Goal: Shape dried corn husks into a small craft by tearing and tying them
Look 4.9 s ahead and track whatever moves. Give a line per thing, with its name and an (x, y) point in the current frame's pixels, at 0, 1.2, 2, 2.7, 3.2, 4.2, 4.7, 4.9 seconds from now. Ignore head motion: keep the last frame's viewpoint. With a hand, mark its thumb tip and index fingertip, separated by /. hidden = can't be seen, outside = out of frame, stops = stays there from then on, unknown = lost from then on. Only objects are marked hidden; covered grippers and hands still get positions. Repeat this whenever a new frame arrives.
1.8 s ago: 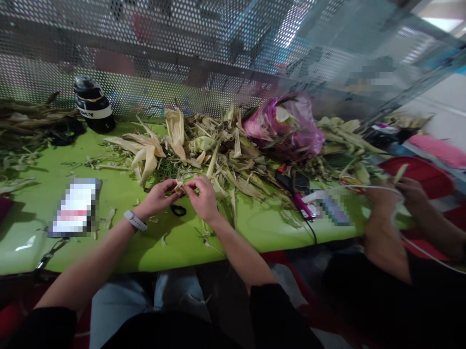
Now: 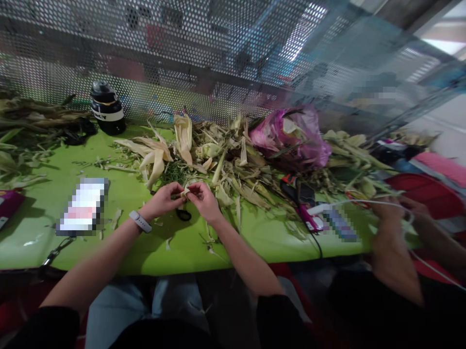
small pale corn husk craft: (185, 192) (189, 189) (191, 190) (192, 192) (193, 204) (188, 194) stops
left hand: (188, 200)/(185, 196) (188, 197)/(185, 195) (190, 197)/(188, 187) (191, 199)/(191, 191) (193, 209)/(193, 210) (196, 199)/(197, 199) (192, 196)/(195, 192) (193, 195)/(195, 194)
right hand: (187, 193)/(189, 189) (190, 191)/(192, 192) (193, 190)/(194, 192) (195, 189)/(196, 193) (191, 190)/(193, 195) (193, 187)/(196, 201) stops

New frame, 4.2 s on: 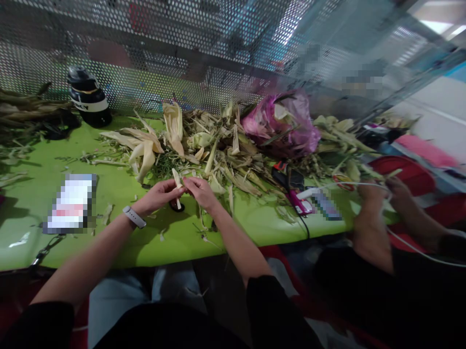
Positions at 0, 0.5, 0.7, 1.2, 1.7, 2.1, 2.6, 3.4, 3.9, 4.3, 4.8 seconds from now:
small pale corn husk craft: (178, 186) (178, 185) (179, 186) (180, 190) (179, 184) (177, 184) (171, 176) (172, 178) (176, 183) (178, 189) (183, 197)
left hand: (187, 190)/(188, 190) (183, 187)/(185, 183) (183, 187)/(186, 185) (184, 192)/(185, 196) (181, 184)/(179, 193) (184, 192)/(181, 192) (174, 175)/(175, 176) (176, 177)/(176, 172) (184, 183)/(180, 192) (185, 187)/(183, 196) (189, 205)/(185, 211)
right hand: (183, 179)/(188, 193) (183, 182)/(189, 193) (183, 181)/(190, 193) (186, 180)/(193, 192) (185, 180)/(190, 192) (183, 180)/(192, 192) (193, 178)/(195, 187) (174, 196)/(178, 202) (181, 181)/(186, 194) (186, 180)/(190, 194) (180, 185)/(177, 190)

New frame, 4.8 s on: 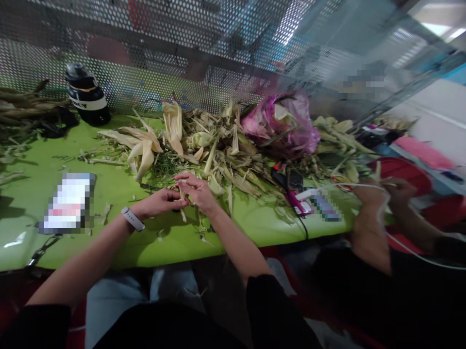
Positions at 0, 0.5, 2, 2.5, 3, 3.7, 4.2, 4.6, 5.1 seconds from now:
small pale corn husk craft: (182, 197) (177, 185) (179, 191) (181, 210) (180, 194) (179, 190) (179, 184) (177, 176) (180, 182)
left hand: (188, 205)/(184, 212) (183, 184)/(186, 191) (183, 192)/(184, 197) (190, 206)/(188, 220) (185, 190)/(188, 204) (185, 199)/(186, 194) (185, 192)/(181, 185) (176, 177)/(176, 178) (179, 183)/(182, 181)
right hand: (179, 185)/(176, 190) (206, 166)/(197, 171) (193, 172)/(191, 191) (174, 190)/(180, 201) (186, 176)/(190, 193) (184, 183)/(190, 194) (188, 184)/(195, 194) (190, 173)/(189, 186) (189, 175)/(186, 188)

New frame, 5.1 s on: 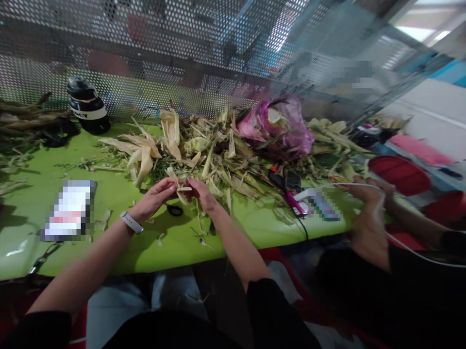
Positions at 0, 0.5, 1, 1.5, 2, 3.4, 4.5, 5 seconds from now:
small pale corn husk craft: (178, 187) (184, 192) (181, 192) (180, 185) (173, 181) (181, 191) (180, 198) (185, 189)
left hand: (177, 188)/(180, 185) (180, 197)/(184, 190) (182, 201)/(184, 186) (173, 180)/(176, 174) (181, 189)/(180, 180) (184, 197)/(182, 202) (181, 217)/(185, 180) (180, 192)/(167, 166)
right hand: (187, 179)/(185, 193) (184, 178)/(188, 190) (191, 180)/(194, 193) (190, 176)/(192, 192) (186, 180)/(185, 194) (184, 184)/(188, 196) (171, 203)/(178, 204) (187, 178)/(186, 185)

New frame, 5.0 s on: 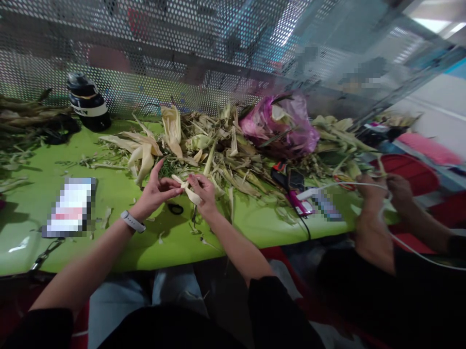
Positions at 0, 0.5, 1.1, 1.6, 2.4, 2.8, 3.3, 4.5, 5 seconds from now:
small pale corn husk craft: (186, 187) (177, 187) (175, 186) (172, 184) (183, 200) (176, 184) (172, 188) (172, 179) (182, 191)
left hand: (181, 190)/(168, 164) (183, 191)/(183, 186) (183, 191)/(183, 185) (180, 190)/(176, 188) (186, 204)/(184, 207) (175, 183)/(179, 180) (175, 183)/(172, 189) (171, 178)/(173, 180) (179, 185)/(179, 180)
right hand: (188, 176)/(187, 183) (187, 178)/(188, 181) (183, 182)/(189, 195) (186, 180)/(188, 192) (181, 184)/(187, 197) (184, 186)/(178, 185) (175, 194)/(175, 197) (189, 177)/(185, 173) (177, 191)/(172, 189)

